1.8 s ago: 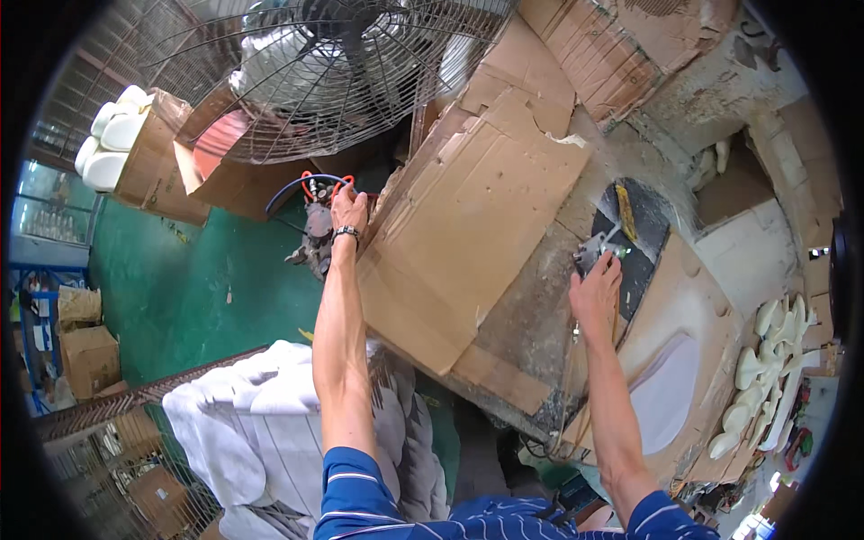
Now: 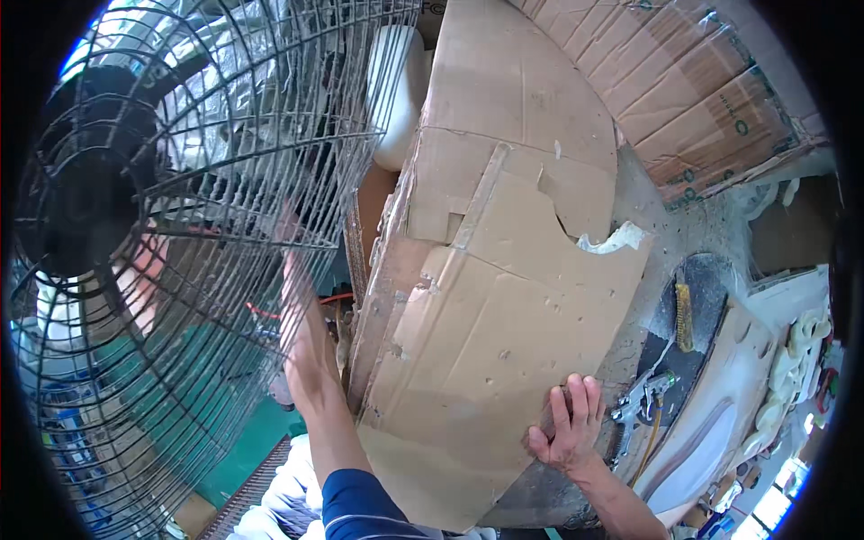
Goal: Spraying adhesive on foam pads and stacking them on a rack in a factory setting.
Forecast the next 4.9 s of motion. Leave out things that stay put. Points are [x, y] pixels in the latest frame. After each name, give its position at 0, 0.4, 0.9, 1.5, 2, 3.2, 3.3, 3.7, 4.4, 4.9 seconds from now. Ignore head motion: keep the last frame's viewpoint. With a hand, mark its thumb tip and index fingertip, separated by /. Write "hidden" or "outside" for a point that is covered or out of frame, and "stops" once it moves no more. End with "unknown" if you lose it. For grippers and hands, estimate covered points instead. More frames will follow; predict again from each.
metal spray gun with green collar: [636, 401] [636, 401] [624, 378] outside hidden outside outside outside hidden outside
left hand: [294, 200]/[271, 209] [325, 259]/[311, 257] [425, 482]/[410, 467] [518, 524]/[513, 517] [501, 527]/[499, 524] [522, 523]/[522, 517] [525, 520]/[524, 514] [526, 523]/[525, 517] [523, 514]/[525, 508] [559, 516]/[556, 509]
right hand: [534, 429]/[554, 391] [535, 421]/[551, 382] [605, 415]/[625, 393] outside unknown

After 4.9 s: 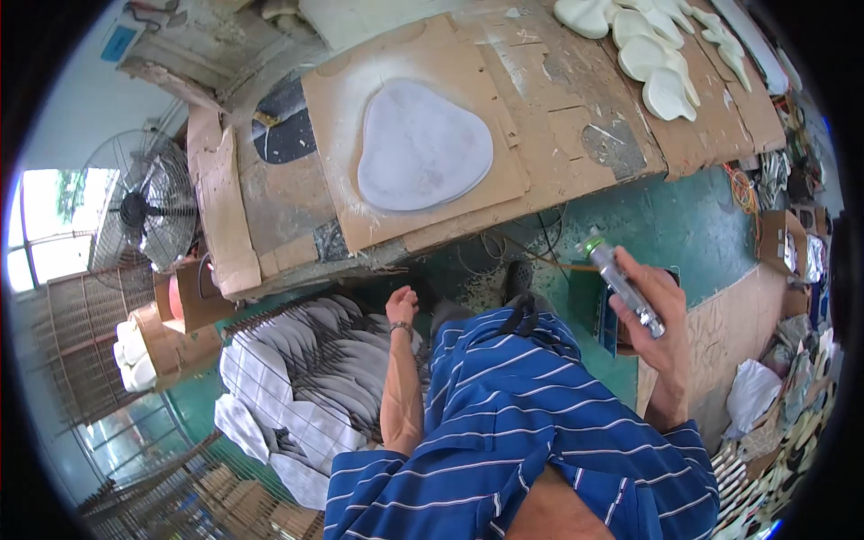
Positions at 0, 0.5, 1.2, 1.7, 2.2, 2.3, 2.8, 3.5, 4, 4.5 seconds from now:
metal spray gun with green collar: [622, 283] [600, 323] [627, 316] [516, 270] [407, 305] [396, 313] [445, 302] [565, 312] [594, 308] [543, 308]
white pear-shaped fabric pad: [421, 148] [421, 148] [422, 128] [203, 236] [179, 352] [208, 367] [252, 377] stops
left hand: [411, 291]/[410, 287] [388, 203]/[380, 200] [388, 149]/[391, 141] [186, 294]/[169, 267] [177, 384]/[165, 371] [211, 405]/[201, 394] [281, 420]/[285, 430] [401, 344]/[400, 339] [403, 340]/[402, 336] [404, 331]/[404, 327]
right hand: [617, 310]/[615, 258] [592, 344]/[603, 292] [611, 330]/[628, 284] [510, 299]/[507, 256] [411, 327]/[393, 287] [398, 331]/[388, 296] [447, 323]/[428, 279] [559, 328]/[558, 276] [581, 327]/[585, 274] [545, 326]/[533, 268]

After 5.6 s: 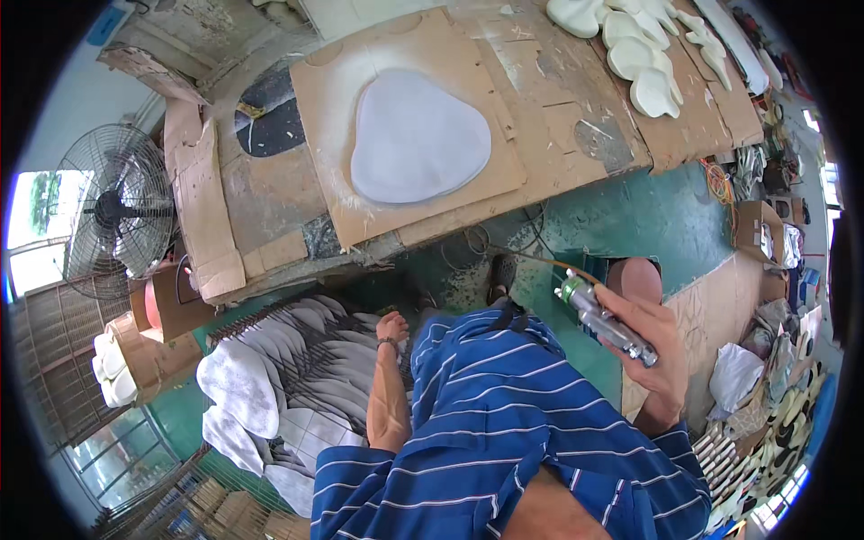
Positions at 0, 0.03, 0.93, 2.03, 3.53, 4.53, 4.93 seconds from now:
metal spray gun with green collar: [605, 320] [605, 320] [616, 333] [485, 283] [592, 246] [615, 297] [577, 268]
white pear-shaped fabric pad: [417, 139] [417, 139] [418, 140] [223, 371] [311, 445] stops
left hand: [398, 315]/[398, 309] [399, 314]/[398, 308] [378, 195]/[369, 190] [227, 419]/[197, 383] [395, 335]/[397, 329] [397, 335]/[398, 332] [395, 328]/[396, 323]
right hand: [611, 336]/[603, 284] [612, 333]/[607, 281] [617, 348]/[625, 292] [496, 306]/[468, 266] [579, 270]/[580, 221] [608, 312]/[612, 261] [569, 290]/[573, 235]

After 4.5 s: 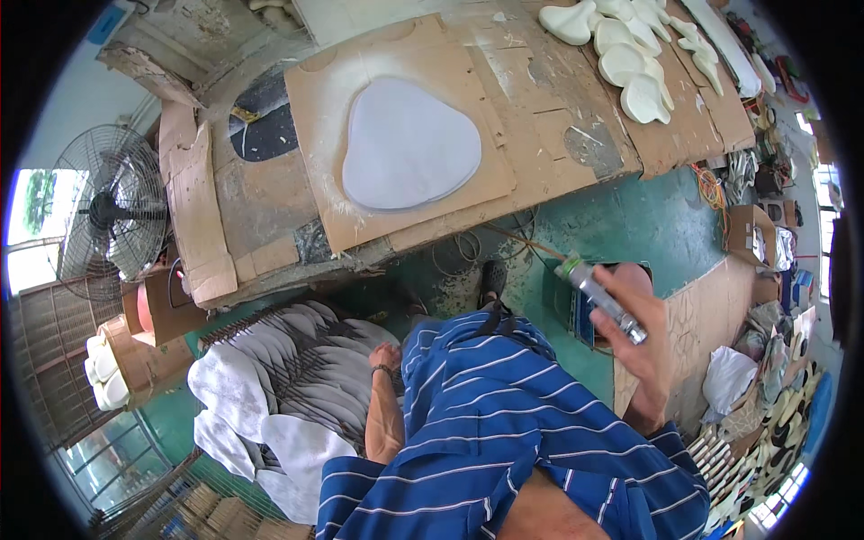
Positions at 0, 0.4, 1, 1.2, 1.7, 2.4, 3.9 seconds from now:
metal spray gun with green collar: [602, 300] [563, 272] [588, 303] [592, 309] [587, 336] [609, 314] [492, 338]
white pear-shaped fabric pad: [408, 146] [408, 146] [408, 146] [408, 146] [408, 146] [411, 138] [407, 513]
left hand: [388, 341]/[389, 338] [386, 334]/[386, 329] [386, 329]/[387, 326] [385, 319]/[387, 316] [368, 220]/[361, 214] [367, 171]/[366, 163] [451, 502]/[445, 498]
right hand: [595, 315]/[598, 265] [556, 293]/[558, 239] [585, 318]/[590, 265] [593, 331]/[592, 274] [587, 351]/[589, 302] [599, 332]/[609, 291] [507, 342]/[464, 338]

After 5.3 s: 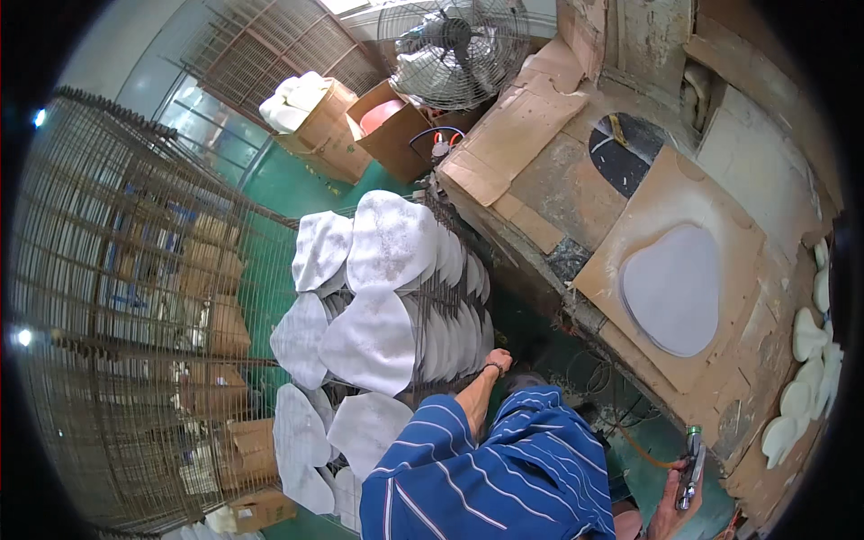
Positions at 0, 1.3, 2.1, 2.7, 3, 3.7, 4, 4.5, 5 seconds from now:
metal spray gun with green collar: [691, 468] [689, 478] [702, 452] [681, 486] [670, 491] [660, 497] [675, 510] [687, 510] [713, 474]
white pear-shaped fabric pad: [671, 289] [671, 289] [671, 289] [671, 289] [671, 289] [671, 289] [671, 289] [676, 288] [718, 237]
left hand: [510, 358]/[512, 354] [505, 359]/[507, 353] [506, 355]/[510, 350] [511, 354]/[514, 350] [515, 353]/[518, 350] [568, 319]/[570, 312] [616, 292]/[614, 281] [621, 282]/[619, 280] [682, 223]/[685, 217]
right hand: [673, 475]/[686, 463] [671, 486]/[704, 463] [687, 460]/[721, 435] [670, 491]/[703, 466] [657, 507]/[694, 472] [650, 510]/[687, 483] [660, 515]/[697, 493] [673, 514]/[705, 497] [698, 480]/[712, 465]

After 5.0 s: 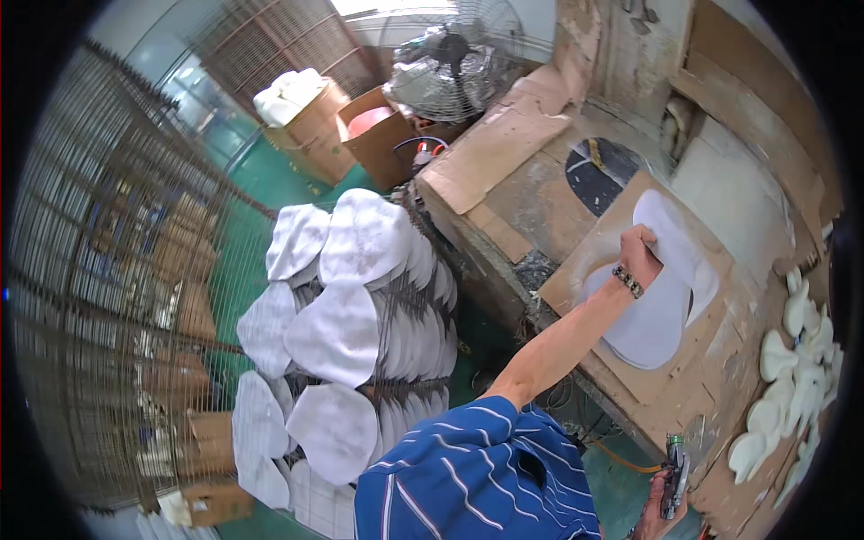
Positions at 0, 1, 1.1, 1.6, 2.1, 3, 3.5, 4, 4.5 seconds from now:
metal spray gun with green collar: [674, 475] [540, 406] [530, 404] [522, 404] [533, 398] [562, 415] [614, 465] [634, 493] [622, 388]
white pear-shaped fabric pad: [679, 250] [248, 468] [253, 492] [323, 506] stops
hinged wire rack shelf: [155, 337] [155, 337] [155, 337] [155, 337] [138, 338] [237, 355] [325, 363] stops
left hand: [644, 237]/[647, 232] [248, 497]/[230, 487] [268, 519]/[250, 511] [363, 511]/[349, 536] [199, 384]/[168, 388] [339, 403]/[310, 394] [484, 386]/[483, 372] [477, 381]/[471, 383] [499, 383]/[500, 375]
right hand: [658, 480]/[673, 467] [541, 420]/[531, 390] [532, 418]/[521, 388] [528, 418]/[513, 390] [538, 411]/[532, 391] [562, 433]/[565, 399] [603, 476]/[625, 450] [620, 492]/[643, 476] [613, 406]/[618, 401]

